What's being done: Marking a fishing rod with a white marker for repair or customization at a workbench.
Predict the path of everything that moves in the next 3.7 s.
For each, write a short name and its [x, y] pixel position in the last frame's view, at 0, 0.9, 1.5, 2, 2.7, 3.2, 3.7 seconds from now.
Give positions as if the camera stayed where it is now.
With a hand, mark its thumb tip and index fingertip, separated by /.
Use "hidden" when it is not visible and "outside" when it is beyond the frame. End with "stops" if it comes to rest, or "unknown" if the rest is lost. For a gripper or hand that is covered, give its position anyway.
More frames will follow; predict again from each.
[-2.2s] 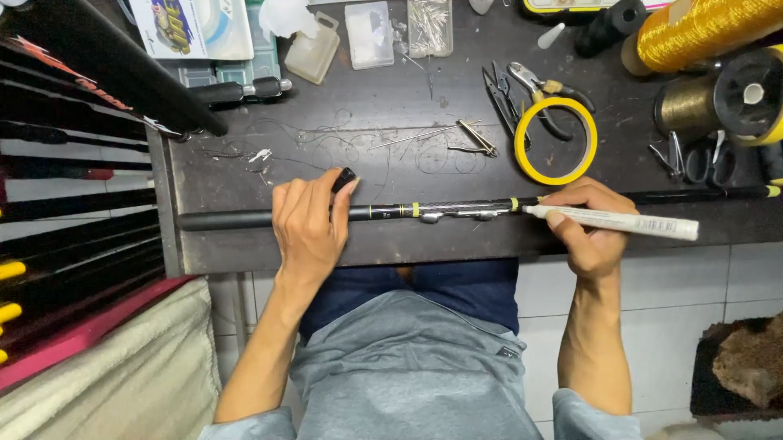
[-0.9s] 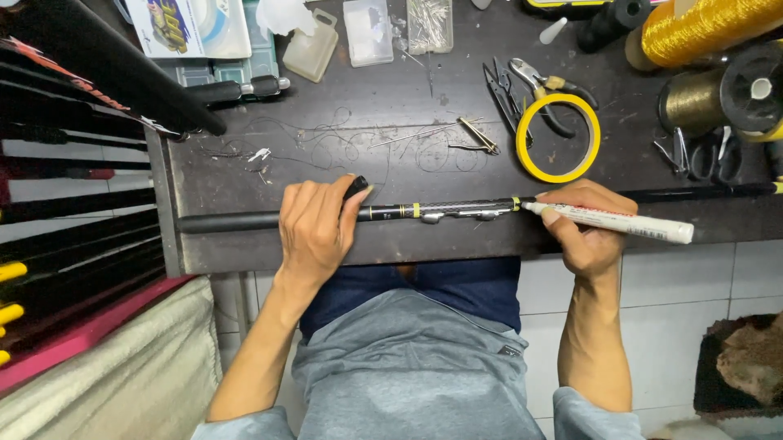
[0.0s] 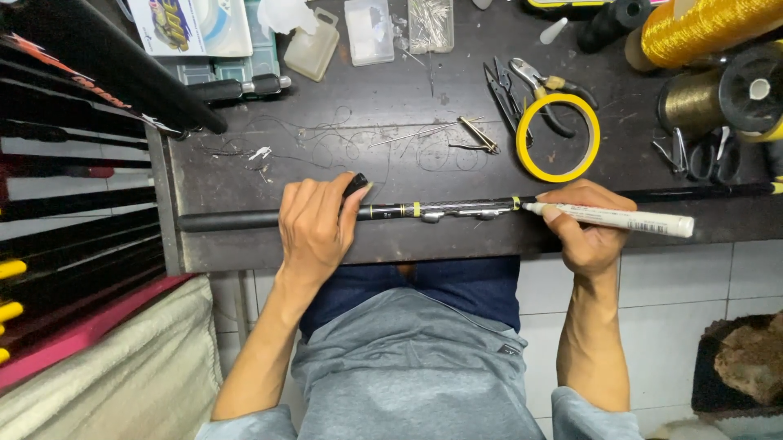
white Snowman marker: [611, 218] [571, 225] [554, 200] [572, 181] [560, 151] hidden hidden
small black marker cap: [356, 183] [420, 187] [433, 184] [448, 182] [448, 161] hidden hidden
left hand: [366, 190]/[354, 177] [423, 198]/[422, 171] [434, 187]/[436, 165] [452, 186]/[448, 169] [454, 168]/[445, 142] [348, 185]/[335, 161] [318, 191]/[302, 177]
right hand: [541, 205]/[539, 201] [503, 226]/[495, 191] [476, 200]/[468, 178] [495, 185]/[485, 169] [535, 152]/[532, 126] unknown

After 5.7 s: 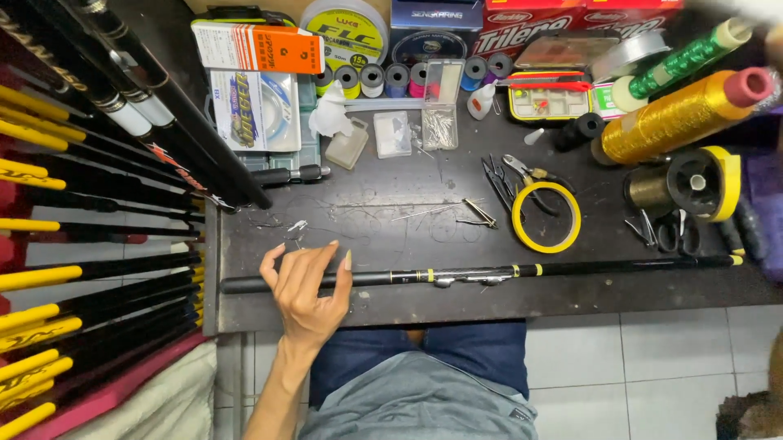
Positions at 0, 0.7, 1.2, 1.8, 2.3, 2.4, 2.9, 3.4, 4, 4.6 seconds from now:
white Snowman marker: hidden [557, 259] [558, 271] [561, 263] [580, 279] [634, 272] [630, 268] [596, 281] [591, 286] [598, 288]
small black marker cap: hidden [463, 279] [466, 279] [469, 280] [477, 280] [460, 274] [430, 222] [406, 178] stops
left hand: [349, 256]/[341, 248] [470, 294]/[465, 274] [472, 290]/[470, 273] [467, 288]/[472, 282] [472, 285]/[479, 296] [458, 275]/[464, 284] [393, 194]/[406, 181] [407, 215]/[407, 187] [358, 288]/[351, 269] [343, 292]/[338, 274]

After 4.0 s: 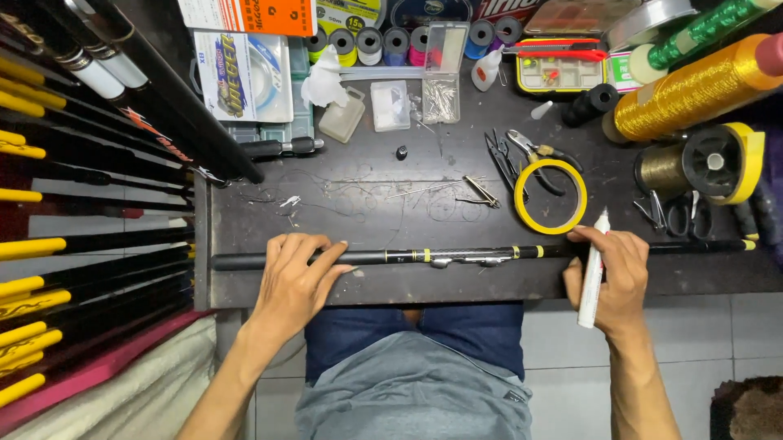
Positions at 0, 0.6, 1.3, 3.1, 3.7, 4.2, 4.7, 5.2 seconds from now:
black fishing rod with metal reel seat: [486, 254] [485, 262] [475, 213] [472, 186] [473, 190] [464, 191] [463, 182] [473, 178]
white Snowman marker: [593, 269] [600, 271] [603, 209] [748, 212] [743, 215] [750, 299] [580, 174] [580, 172]
thin yellow tape roll: [748, 163] [748, 163] [748, 163] [748, 163] [756, 171] [735, 194] [717, 176] [717, 176]
left hand: [349, 266]/[343, 247] [334, 270]/[329, 252] [308, 253]/[302, 236] [310, 233]/[307, 223] [310, 233]/[306, 223] [316, 236]/[308, 222] [316, 227]/[309, 213] [326, 226]/[320, 214]
right hand: [581, 260]/[578, 234] [592, 260]/[584, 240] [593, 197]/[589, 175] [769, 169]/[750, 203] [745, 191]/[750, 189] [743, 212]/[712, 196] [524, 166]/[506, 153] [521, 155]/[505, 143]

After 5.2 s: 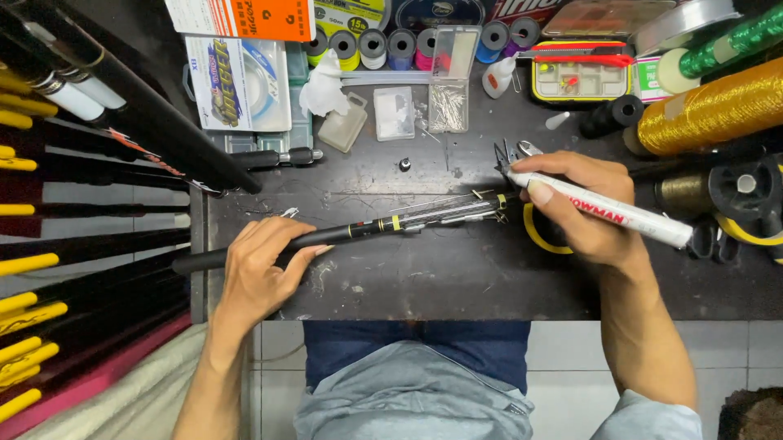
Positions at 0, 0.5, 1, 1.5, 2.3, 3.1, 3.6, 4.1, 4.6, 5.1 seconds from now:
white Snowman marker: [599, 207] [622, 217] [605, 221] [614, 218] [606, 224] [602, 222] [599, 222] stops
left hand: [324, 245]/[317, 233] [323, 237]/[310, 225] [321, 232]/[310, 221] stops
right hand: [534, 183]/[517, 167] [550, 199]/[548, 170] [529, 205]/[527, 195] [531, 203]/[528, 190] [519, 205]/[525, 199] [520, 199]/[522, 199] [518, 195]/[520, 203] [512, 194]/[515, 204] [512, 201]/[518, 217] [514, 199]/[519, 215]

